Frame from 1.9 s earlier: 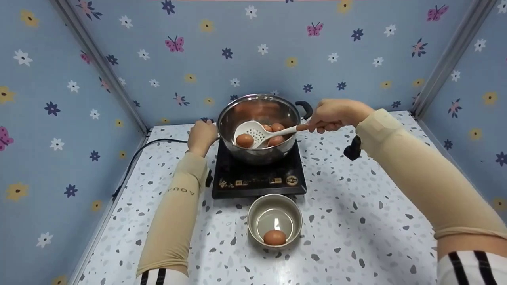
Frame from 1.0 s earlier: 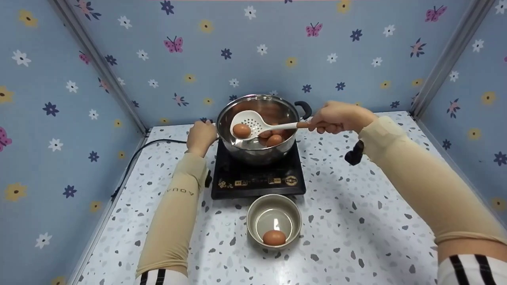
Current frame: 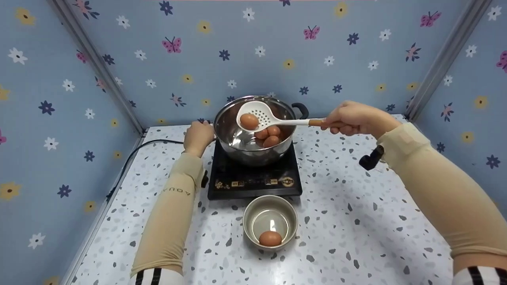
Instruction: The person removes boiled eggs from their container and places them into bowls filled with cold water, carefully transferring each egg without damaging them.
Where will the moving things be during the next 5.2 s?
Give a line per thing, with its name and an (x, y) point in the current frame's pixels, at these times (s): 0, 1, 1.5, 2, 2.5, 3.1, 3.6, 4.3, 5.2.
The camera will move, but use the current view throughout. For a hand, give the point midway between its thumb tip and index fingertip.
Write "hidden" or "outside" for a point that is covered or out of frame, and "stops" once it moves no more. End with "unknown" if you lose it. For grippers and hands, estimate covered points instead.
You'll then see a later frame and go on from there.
white slotted spoon with wooden handle: (285, 122) (300, 129) (305, 134) (306, 141) (307, 153) (308, 171) (309, 186) (309, 200) (306, 197)
brown egg: (249, 121) (259, 130) (264, 135) (264, 144) (264, 159) (266, 182) (268, 199) (271, 217) (271, 219)
right hand: (316, 122) (335, 129) (343, 134) (348, 140) (351, 151) (353, 166) (352, 179) (349, 190) (344, 190)

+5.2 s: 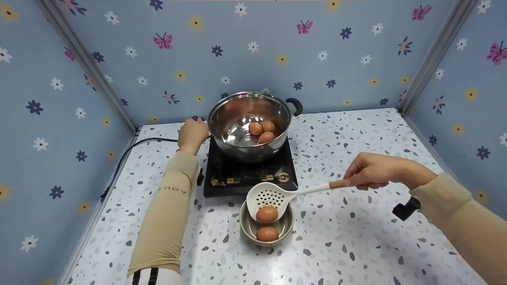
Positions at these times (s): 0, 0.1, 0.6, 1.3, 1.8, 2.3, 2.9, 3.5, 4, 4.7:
white slotted spoon with wooden handle: (302, 192) (302, 193) (300, 194) (299, 188) (299, 184) (296, 169) (292, 144) (294, 112) (293, 101) (286, 104)
right hand: (339, 184) (339, 185) (336, 186) (336, 182) (337, 179) (338, 167) (336, 148) (333, 125) (323, 115) (310, 113)

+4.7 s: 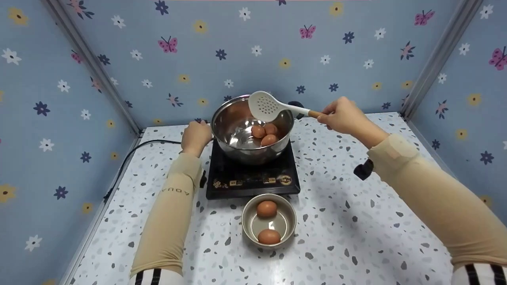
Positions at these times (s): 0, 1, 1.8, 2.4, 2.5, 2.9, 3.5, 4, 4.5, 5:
white slotted spoon with wooden handle: (289, 108) (280, 110) (273, 113) (271, 124) (271, 125) (267, 132) (270, 137) (272, 137) (273, 134) (277, 130)
brown egg: (258, 131) (258, 131) (255, 134) (248, 146) (247, 147) (243, 146) (237, 144) (233, 143) (235, 137) (238, 132)
right hand: (313, 116) (300, 119) (294, 121) (294, 124) (295, 122) (295, 120) (299, 124) (300, 128) (302, 127) (307, 127)

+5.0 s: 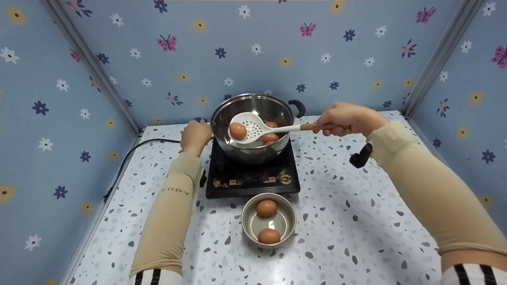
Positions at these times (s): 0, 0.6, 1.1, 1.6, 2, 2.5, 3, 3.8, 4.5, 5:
white slotted spoon with wooden handle: (277, 129) (287, 125) (293, 124) (299, 128) (304, 130) (308, 134) (307, 146) (309, 166) (304, 186) (302, 195)
brown egg: (238, 131) (246, 123) (251, 124) (255, 126) (258, 129) (262, 134) (261, 149) (262, 173) (261, 200) (259, 214)
right hand: (308, 125) (317, 123) (326, 122) (334, 126) (342, 128) (349, 133) (350, 142) (352, 158) (344, 176) (342, 184)

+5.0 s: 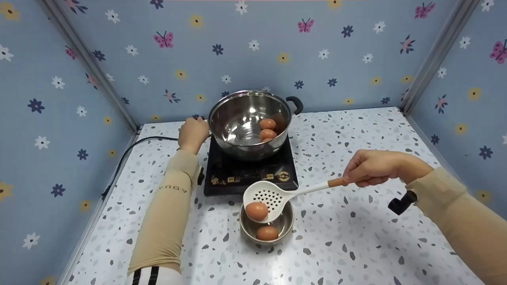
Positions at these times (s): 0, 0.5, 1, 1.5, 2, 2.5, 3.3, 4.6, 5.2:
white slotted spoon with wooden handle: (299, 192) (298, 191) (295, 190) (297, 186) (293, 187) (292, 174) (289, 134) (290, 99) (290, 100)
brown egg: (257, 211) (256, 215) (256, 220) (260, 218) (257, 221) (252, 224) stops
right hand: (339, 181) (335, 183) (332, 181) (335, 178) (330, 178) (331, 170) (332, 137) (320, 108) (314, 107)

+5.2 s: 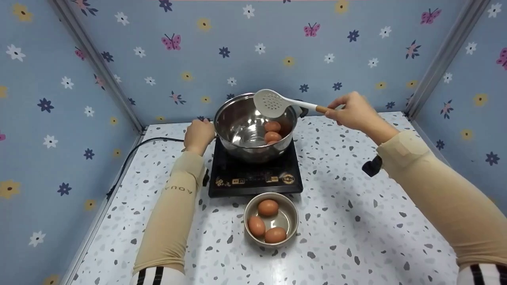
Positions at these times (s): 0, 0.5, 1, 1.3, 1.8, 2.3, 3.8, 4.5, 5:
white slotted spoon with wooden handle: (296, 103) (295, 104) (292, 103) (291, 106) (290, 112) (288, 116) (266, 132) (269, 138) (271, 135)
brown egg: (273, 127) (273, 127) (273, 127) (273, 127) (273, 127) (263, 133) hidden (236, 143) (236, 138)
right hand: (320, 110) (315, 111) (311, 110) (309, 111) (307, 116) (304, 115) (288, 124) (295, 125) (299, 126)

